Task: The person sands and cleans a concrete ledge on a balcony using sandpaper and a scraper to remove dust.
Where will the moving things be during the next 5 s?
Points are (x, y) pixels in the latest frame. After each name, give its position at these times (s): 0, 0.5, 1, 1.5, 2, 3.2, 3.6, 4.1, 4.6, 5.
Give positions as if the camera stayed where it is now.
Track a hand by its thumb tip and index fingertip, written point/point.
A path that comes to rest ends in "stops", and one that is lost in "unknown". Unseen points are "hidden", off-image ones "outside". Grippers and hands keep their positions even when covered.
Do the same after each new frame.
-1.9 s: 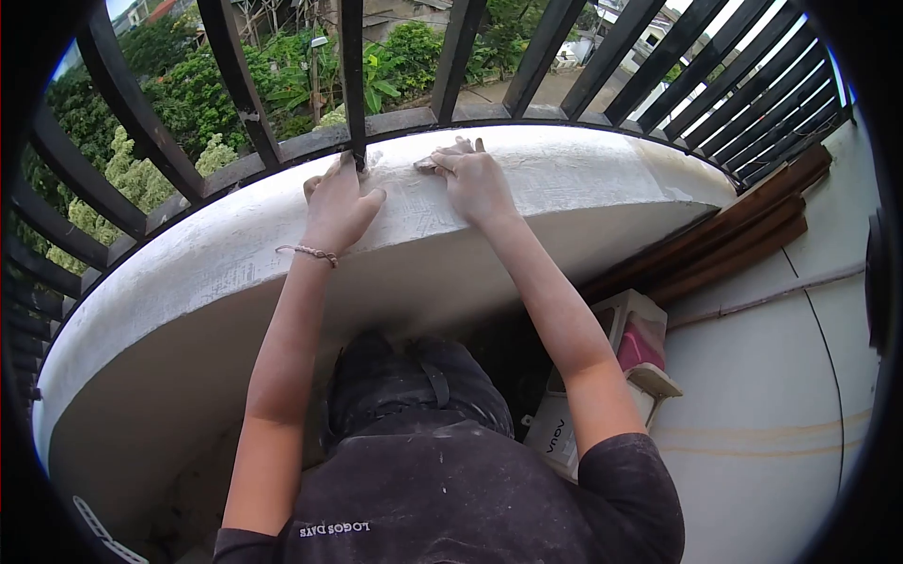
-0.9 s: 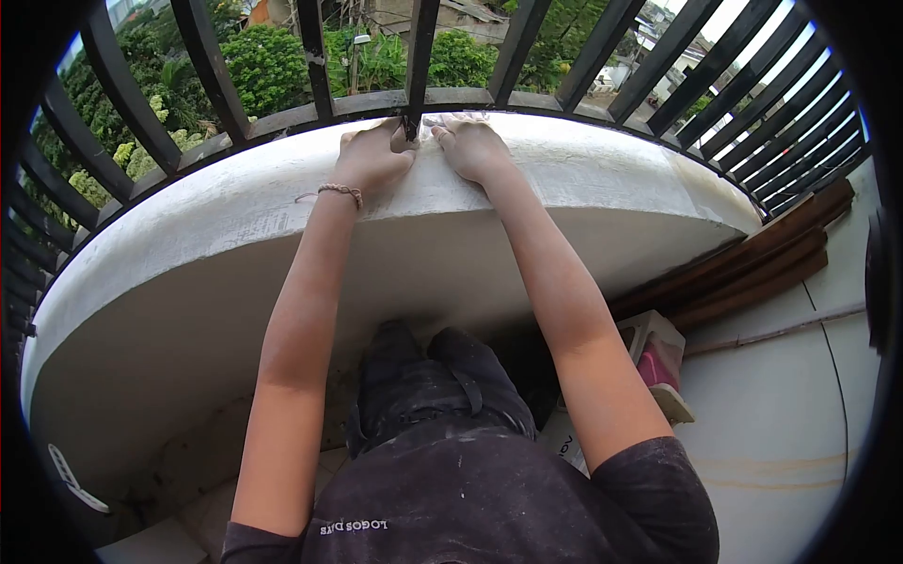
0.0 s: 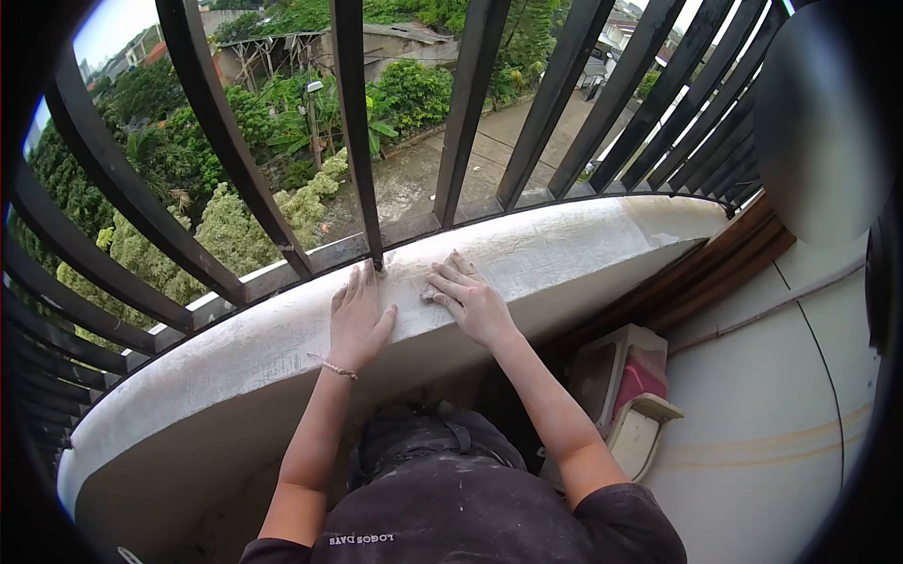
folded piece of gray sandpaper: (430, 293) (564, 311) (610, 347) (599, 356) (603, 360) (639, 384) (630, 383) (633, 389) (619, 382) (619, 384)
left hand: (391, 310)/(365, 266) (468, 312)/(428, 260) (540, 244)/(491, 218) (503, 246)/(460, 234) (541, 246)/(522, 208) (593, 245)/(594, 223) (620, 263)/(591, 226) (636, 261)/(620, 233) (631, 242)/(635, 243) (639, 269)/(640, 258)
right hand: (438, 296)/(430, 278) (577, 316)/(571, 301) (625, 356)/(623, 339) (612, 361)/(611, 346) (619, 364)/(614, 351) (653, 392)/(649, 380) (644, 388)/(639, 378) (648, 392)/(643, 381) (632, 383)/(624, 376) (631, 383)/(624, 379)

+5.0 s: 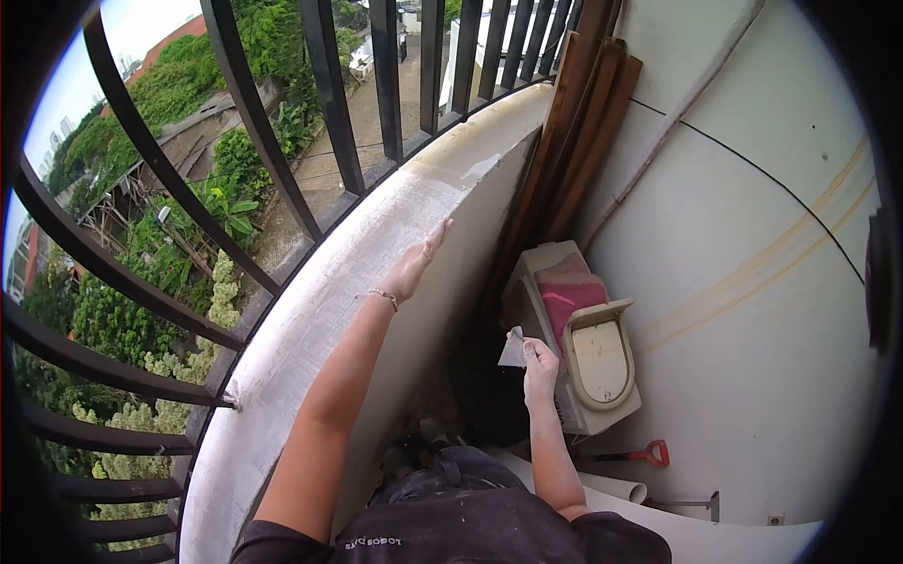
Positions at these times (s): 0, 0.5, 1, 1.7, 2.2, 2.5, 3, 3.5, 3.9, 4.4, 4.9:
folded piece of gray sandpaper: (514, 350) (531, 348) (526, 338) (531, 349) (534, 353) (534, 355) (537, 358) (538, 355) (528, 355) (535, 357) (546, 355)
left hand: (435, 245)/(445, 222) (399, 247)/(372, 224) (369, 234)/(340, 238) (433, 244)/(413, 204) (422, 261)/(445, 211) (431, 252)/(442, 207) (418, 199)/(369, 195) (453, 219)/(436, 182) (446, 227)/(463, 192) (426, 191)/(404, 175) (436, 181)/(412, 161)
right hand: (525, 341)/(516, 341) (542, 340)/(535, 339) (538, 329)/(528, 329) (544, 340)/(534, 341) (548, 346)/(538, 346) (546, 347)/(536, 347) (549, 350)/(540, 351) (551, 347)/(541, 347) (541, 347)/(531, 346) (547, 350)/(538, 350) (563, 346)/(553, 342)

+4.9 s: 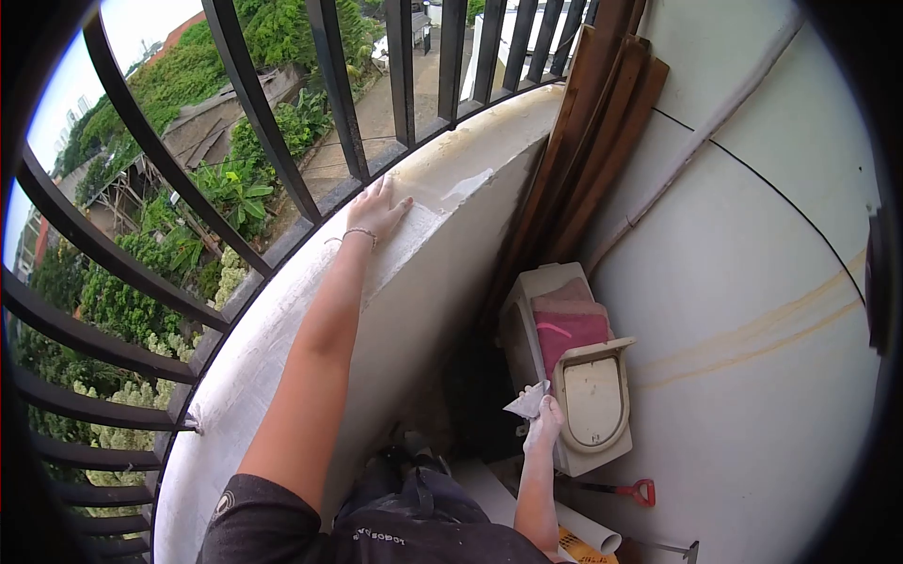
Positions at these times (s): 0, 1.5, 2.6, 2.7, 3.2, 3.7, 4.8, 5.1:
folded piece of gray sandpaper: (526, 403) (421, 389) (515, 361) (491, 341) (327, 351) (268, 424) (253, 457) (252, 458)
left hand: (412, 201)/(388, 176) (242, 481)/(213, 447) (451, 365)/(469, 341) (395, 399)/(402, 373) (251, 492)/(228, 460) (222, 522)/(202, 494) (206, 529)/(186, 511) (207, 530)/(186, 511)
right hand: (546, 396)/(536, 389) (421, 372)/(416, 373) (519, 360)/(520, 345) (490, 341)/(500, 318) (337, 361)/(318, 344) (280, 441)/(262, 419) (262, 466)/(246, 447) (264, 465)/(245, 450)

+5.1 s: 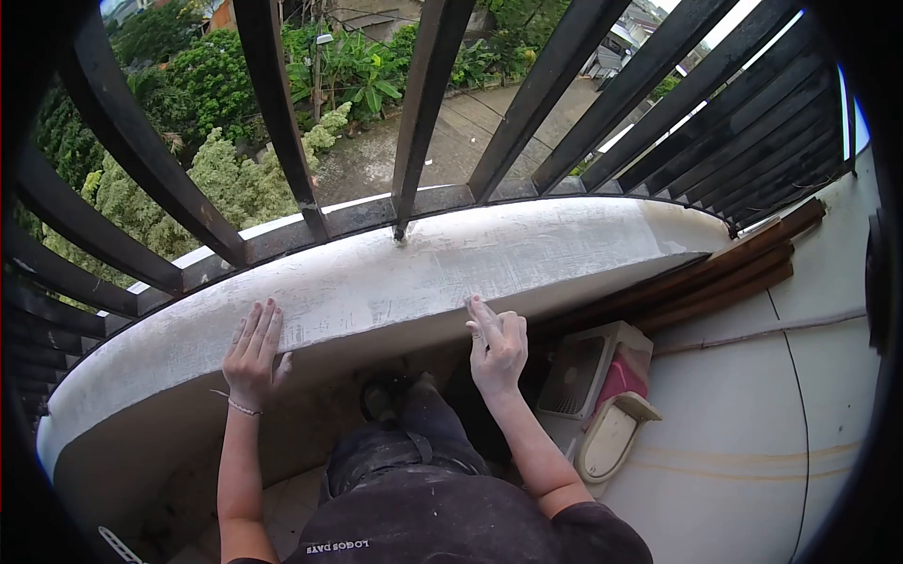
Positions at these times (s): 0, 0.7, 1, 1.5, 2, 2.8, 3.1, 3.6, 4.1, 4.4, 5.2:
folded piece of gray sandpaper: (471, 309) (371, 328) (444, 311) (450, 317) (397, 328) (432, 320) (391, 330) (400, 329) (384, 333) (435, 320) (363, 338)
left hand: (288, 348)/(276, 310) (282, 346)/(271, 310) (224, 357)/(209, 324) (218, 354)/(208, 320) (219, 357)/(209, 324) (225, 352)/(214, 317) (236, 350)/(226, 317) stops
right hand: (475, 323)/(479, 297) (373, 346)/(374, 315) (428, 329)/(438, 297) (462, 319)/(450, 306) (417, 326)/(422, 328) (449, 316)/(453, 321) (411, 326)/(415, 329) (417, 319)/(420, 324) (401, 327)/(410, 327) (436, 316)/(446, 317) (384, 333)/(393, 330)

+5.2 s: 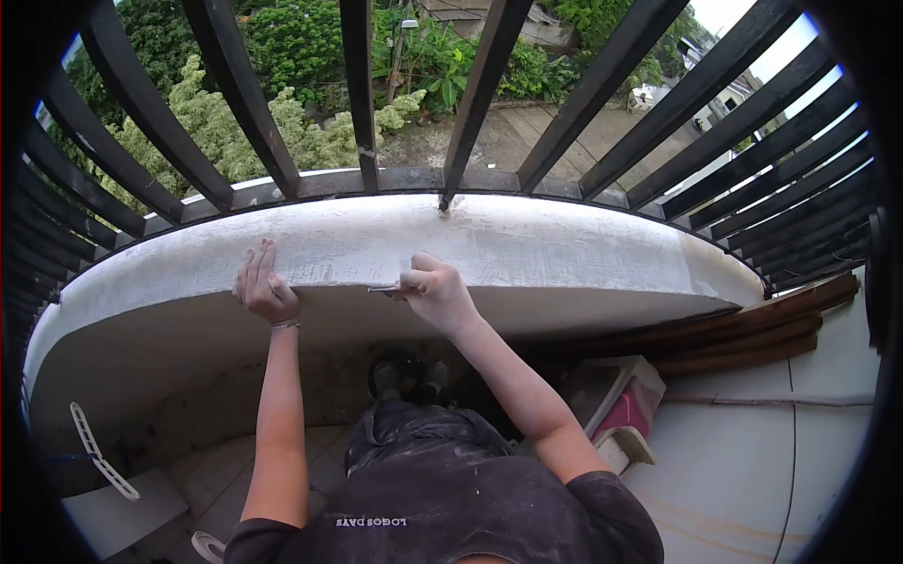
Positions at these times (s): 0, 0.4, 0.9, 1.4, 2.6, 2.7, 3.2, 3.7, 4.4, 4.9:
folded piece of gray sandpaper: (387, 290) (449, 290) (454, 290) (352, 290) (385, 287) (353, 288) (373, 293) (438, 291) (583, 258) (596, 298)
left hand: (271, 274)/(271, 243) (270, 275)/(269, 244) (269, 274)/(269, 243) (269, 275)/(270, 243) (272, 273)/(272, 244) (272, 274)/(272, 246) (272, 274)/(273, 246) (273, 273)/(271, 246) (403, 285)/(403, 246) (536, 316)/(564, 284)
right hand: (408, 292)/(417, 289) (459, 285)/(465, 290) (463, 290)/(469, 291) (370, 290)/(381, 293) (393, 290)/(407, 282) (372, 287)/(381, 282) (391, 296)/(401, 292) (448, 287)/(461, 288) (587, 252)/(597, 261) (613, 287)/(597, 270)

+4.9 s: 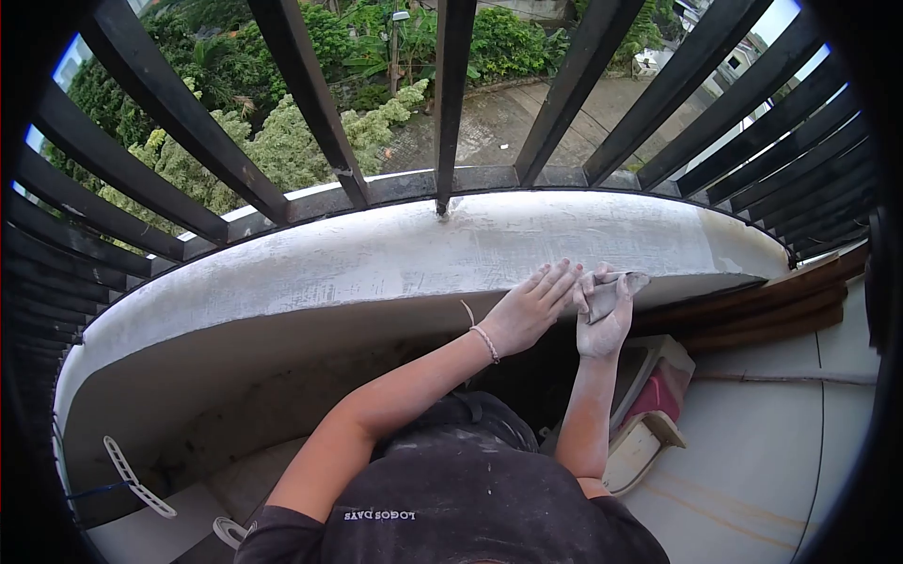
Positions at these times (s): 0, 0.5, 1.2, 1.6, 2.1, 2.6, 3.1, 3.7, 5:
folded piece of gray sandpaper: (611, 293) (577, 304) (414, 335) (392, 311) (297, 321) hidden hidden hidden (270, 317)
left hand: (549, 315)/(577, 280) (332, 304)/(325, 277) (180, 324)/(161, 333) (168, 331)/(182, 335) (165, 337)/(178, 331) (167, 336)/(177, 342) (166, 335)/(177, 343) (168, 334)/(178, 342) (165, 333)/(170, 347)
right hand: (628, 280)/(611, 263) (588, 292)/(583, 289) (429, 340)/(412, 330) (414, 318)/(392, 306) (311, 324)/(281, 309) (276, 322)/(252, 304) (277, 322)/(257, 295) (279, 322)/(264, 283) (266, 327)/(254, 285)

